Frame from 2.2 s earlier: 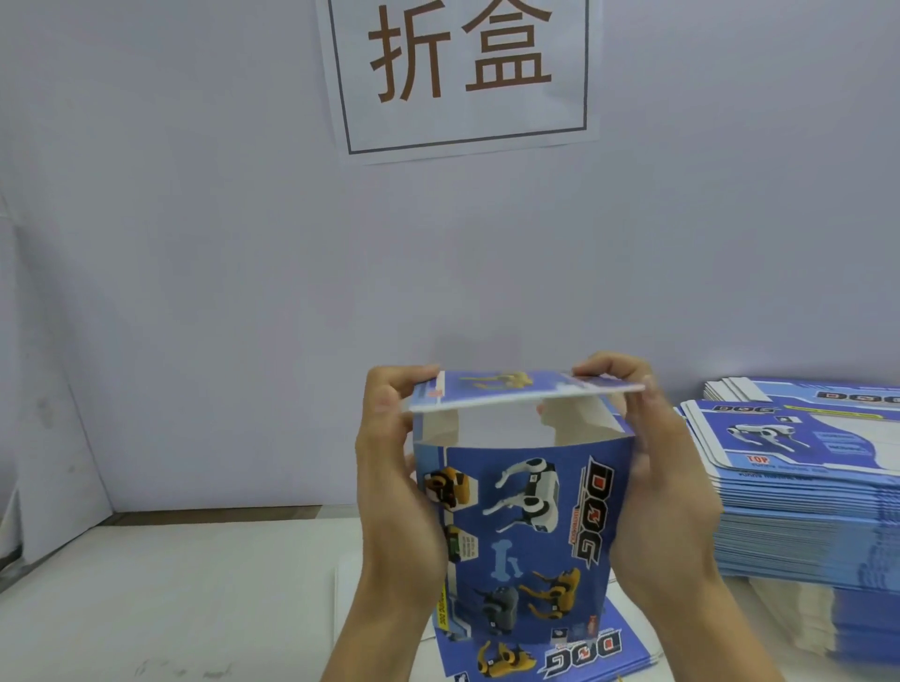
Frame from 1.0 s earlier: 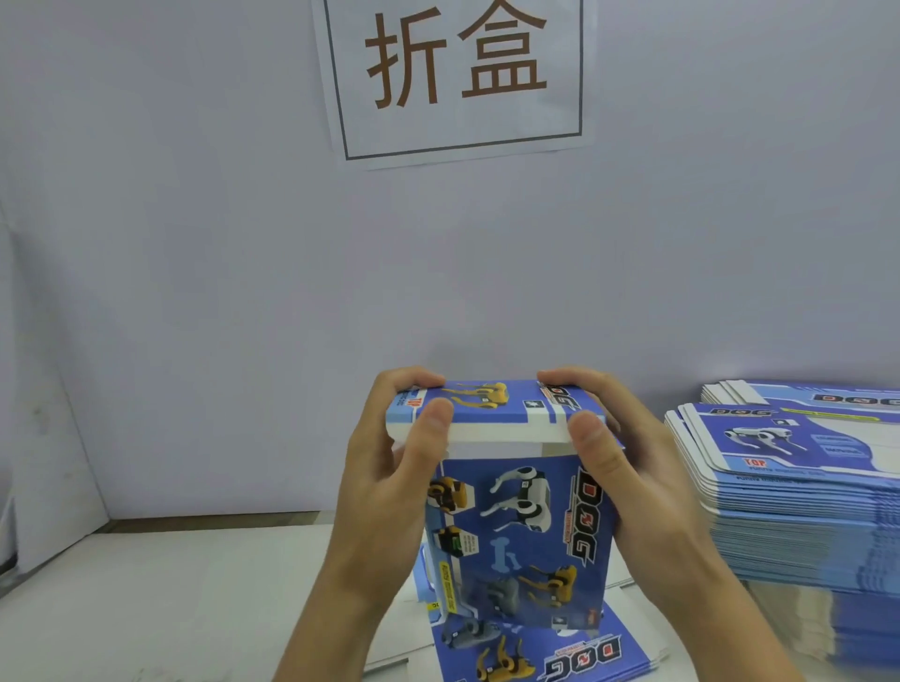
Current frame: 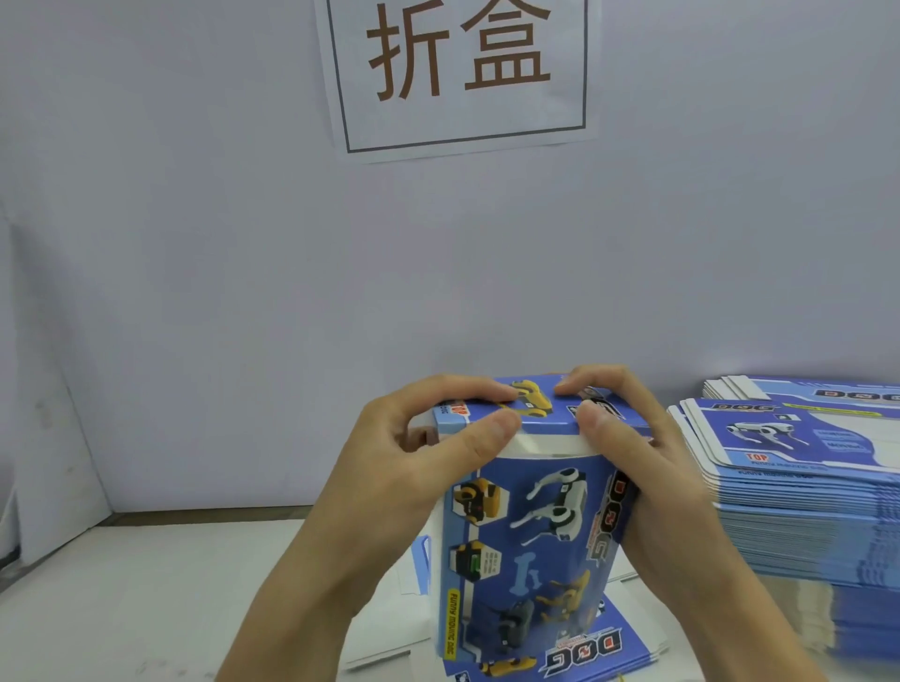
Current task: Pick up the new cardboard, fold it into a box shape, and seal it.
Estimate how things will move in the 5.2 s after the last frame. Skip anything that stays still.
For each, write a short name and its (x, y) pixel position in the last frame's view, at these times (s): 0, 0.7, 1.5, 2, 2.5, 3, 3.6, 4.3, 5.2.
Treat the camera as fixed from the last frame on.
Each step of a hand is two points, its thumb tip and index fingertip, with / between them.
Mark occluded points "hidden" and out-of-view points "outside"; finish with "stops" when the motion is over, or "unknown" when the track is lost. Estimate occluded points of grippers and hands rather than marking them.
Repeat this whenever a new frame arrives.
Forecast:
blue robot dog cardboard box: (532, 520) (533, 509) (537, 500) (533, 496) (516, 497) (414, 423) (543, 409) (506, 559) (503, 573)
left hand: (508, 425)/(518, 399) (514, 446)/(506, 416) (496, 420)/(515, 400) (512, 465)/(506, 452) (493, 441)/(502, 429) (335, 394)/(323, 378) (457, 434)/(426, 434) (489, 453)/(432, 392) (442, 451)/(438, 423)
right hand: (573, 412)/(563, 400) (584, 413)/(564, 407) (584, 434)/(567, 418) (575, 455)/(563, 453) (561, 426)/(544, 385) (554, 441)/(521, 461) (582, 422)/(676, 370) (540, 457)/(551, 401) (537, 463)/(531, 442)

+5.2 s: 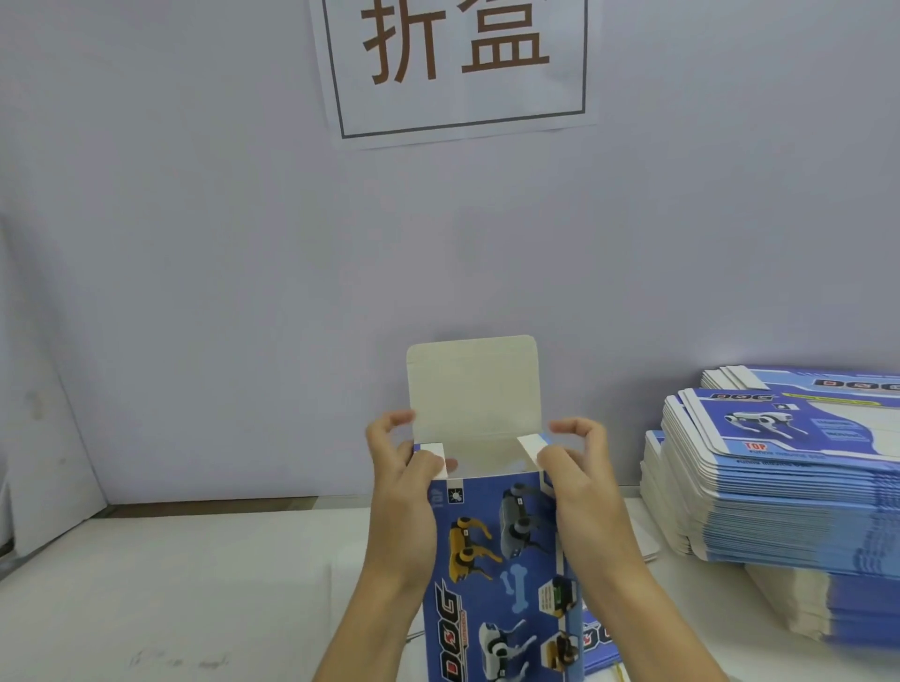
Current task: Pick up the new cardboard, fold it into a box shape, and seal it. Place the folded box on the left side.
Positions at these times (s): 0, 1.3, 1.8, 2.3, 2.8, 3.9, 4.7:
blue robot dog cardboard box: (499, 562) (489, 556) (481, 555) (484, 556) (520, 511) hidden hidden
blue robot dog cardboard box: (598, 640) (598, 640) (598, 640) (598, 640) (598, 640) (516, 593) (566, 467)
left hand: (438, 441)/(434, 413) (453, 463)/(449, 439) (429, 449)/(443, 439) (428, 445)/(436, 434) (483, 559)/(456, 483) (540, 661)/(537, 580) (572, 505)/(576, 471)
right hand: (534, 453)/(528, 432) (531, 474)/(530, 435) (528, 462)/(522, 438) (500, 451)/(518, 437) (658, 423)/(614, 410) (588, 483)/(560, 476) (566, 454)/(557, 462)

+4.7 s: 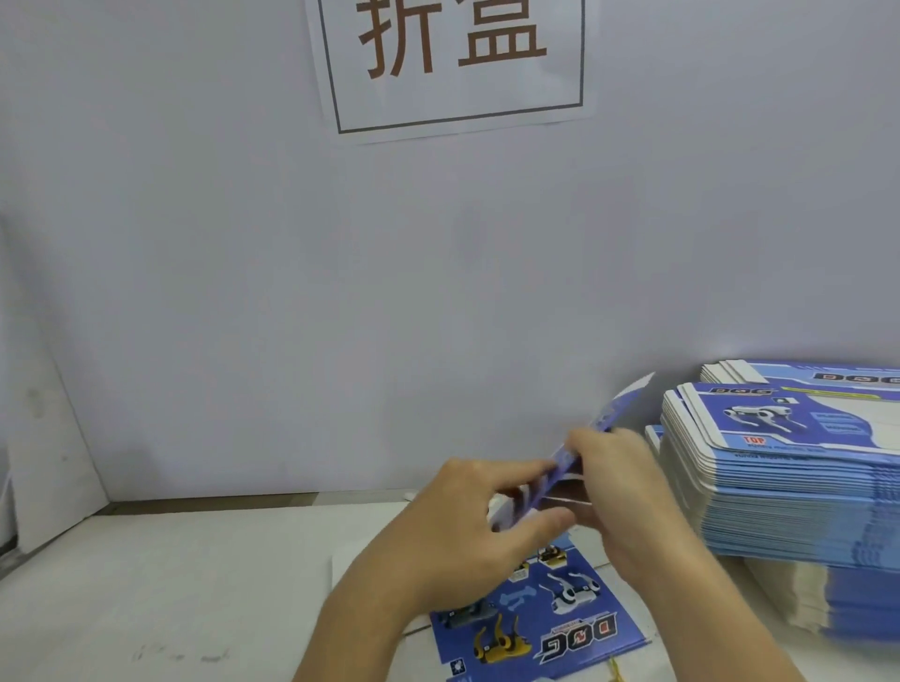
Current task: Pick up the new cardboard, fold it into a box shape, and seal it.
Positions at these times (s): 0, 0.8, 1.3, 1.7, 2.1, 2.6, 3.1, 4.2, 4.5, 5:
blue robot dog cardboard box: (562, 461) (515, 430) (516, 465) (521, 471) (504, 470) (502, 497) (507, 497) (505, 491) (515, 489) (517, 494)
left hand: (569, 500)/(574, 465) (483, 435)/(435, 384) (513, 465)/(486, 389) (512, 455)/(426, 327) (493, 400)/(441, 302) (405, 358)/(432, 388) (418, 390)/(410, 286) (448, 393)/(441, 332) (450, 369)/(452, 349) (452, 371)/(474, 359)
right hand: (564, 448)/(556, 457) (587, 421)/(593, 357) (550, 428)/(541, 367) (534, 423)/(552, 365) (510, 415)/(585, 294) (570, 345)/(513, 349) (574, 391)/(538, 309) (567, 402)/(561, 333) (573, 382)/(556, 347) (571, 394)/(557, 376)

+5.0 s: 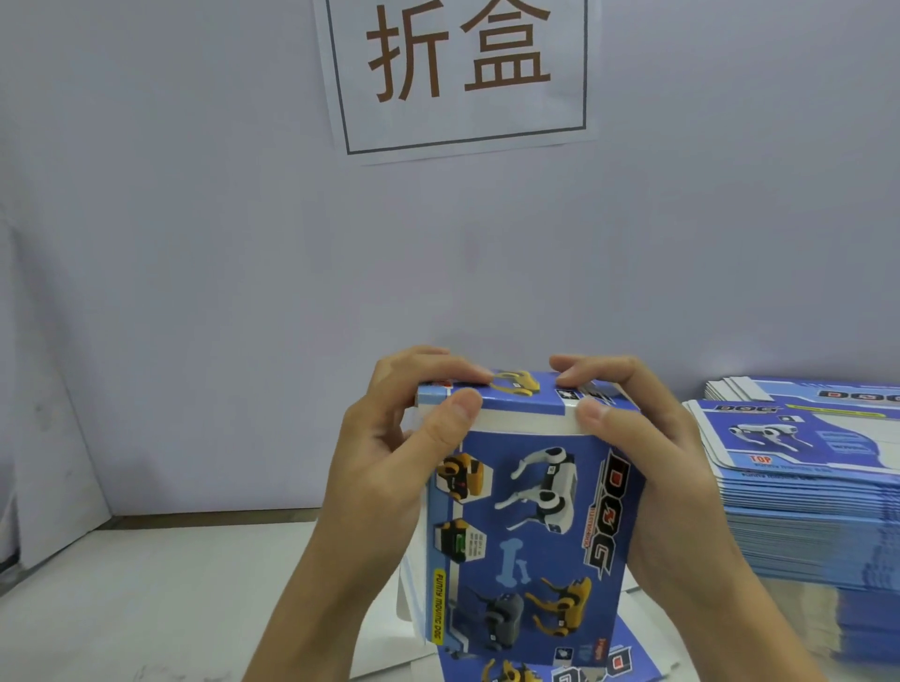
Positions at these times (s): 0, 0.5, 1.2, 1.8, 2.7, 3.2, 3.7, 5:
blue robot dog cardboard box: (529, 518) (538, 524) (538, 519) (533, 517) (357, 399) (554, 388) (506, 557) (508, 569)
left hand: (463, 393)/(484, 381) (489, 371)/(511, 376) (519, 428)/(507, 376) (483, 402)/(487, 390) (246, 392)/(232, 422) (471, 433)/(464, 446) (463, 440)/(434, 394) (466, 471)/(455, 466)
right hand: (580, 416)/(566, 397) (610, 406)/(582, 405) (608, 405)/(592, 402) (579, 408)/(565, 402) (546, 406)/(539, 450) (622, 395)/(644, 387) (537, 460)/(567, 375) (528, 484)/(525, 455)

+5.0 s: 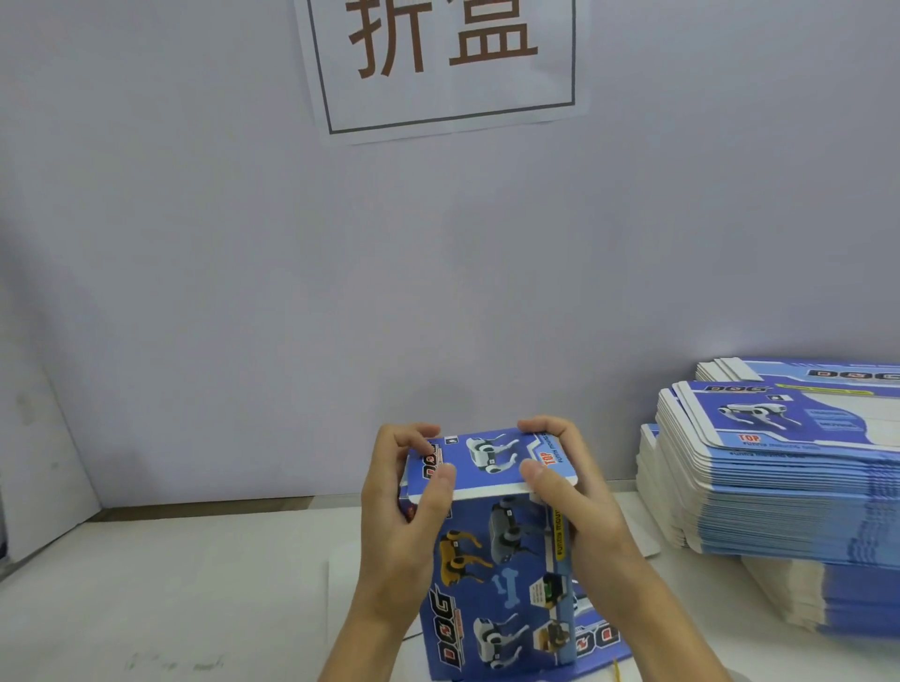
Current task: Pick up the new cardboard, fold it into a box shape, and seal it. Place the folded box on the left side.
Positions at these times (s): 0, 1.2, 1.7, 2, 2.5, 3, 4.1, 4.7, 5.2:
blue robot dog cardboard box: (495, 551) (506, 555) outside hidden hidden hidden hidden hidden hidden
blue robot dog cardboard box: (593, 633) (593, 633) (593, 633) (511, 590) (499, 518) (539, 448) (477, 437) (471, 451) (465, 459)
left hand: (452, 454)/(442, 450) (442, 547)/(468, 513) (460, 550)/(431, 473) (528, 664)/(523, 564) (491, 507)/(482, 528) (516, 479)/(527, 472) (543, 459)/(482, 379) (445, 420)/(404, 385) (474, 448)/(388, 388)
right hand: (516, 467)/(513, 438) (608, 479)/(579, 472) (580, 475)/(561, 463) (575, 477)/(556, 463) (581, 476)/(569, 465) (497, 408)/(525, 402) (480, 437)/(528, 339) (563, 415)/(538, 396) (554, 410)/(532, 396)

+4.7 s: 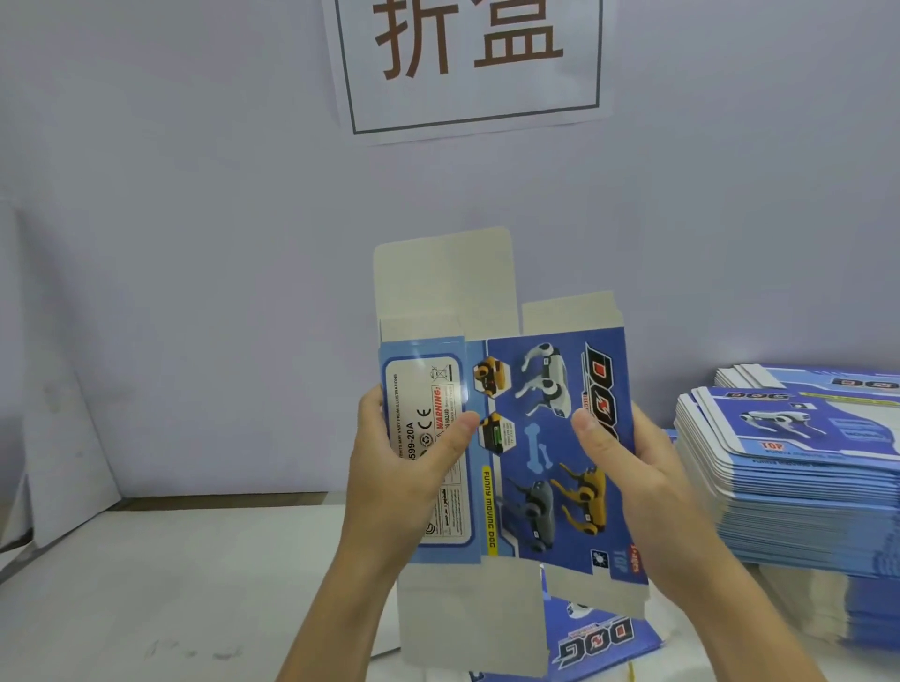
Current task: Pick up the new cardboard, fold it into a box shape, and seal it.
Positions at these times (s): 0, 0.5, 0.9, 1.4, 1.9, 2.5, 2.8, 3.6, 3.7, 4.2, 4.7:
blue robot dog cardboard box: (509, 450) (505, 457) (524, 467) (523, 451) (514, 446) (500, 448) (541, 441) (572, 443) (538, 443) (540, 484) (555, 487)
left hand: (468, 419)/(426, 384) (496, 448)/(409, 386) (496, 448)/(433, 390) (530, 394)/(407, 319) (517, 412)/(461, 337) (459, 443)/(426, 329) (464, 473)/(497, 381) (566, 521)/(500, 365) (536, 504)/(482, 368) (529, 435)/(501, 388) (540, 413)/(460, 326)
right hand: (587, 417)/(562, 398) (579, 412)/(558, 398) (633, 387)/(586, 386) (536, 415)/(533, 436) (522, 409)/(516, 444) (540, 416)/(542, 451) (605, 397)/(632, 444) (606, 391)/(605, 417) (605, 364)/(588, 345) (551, 421)/(627, 315) (588, 416)/(610, 320)

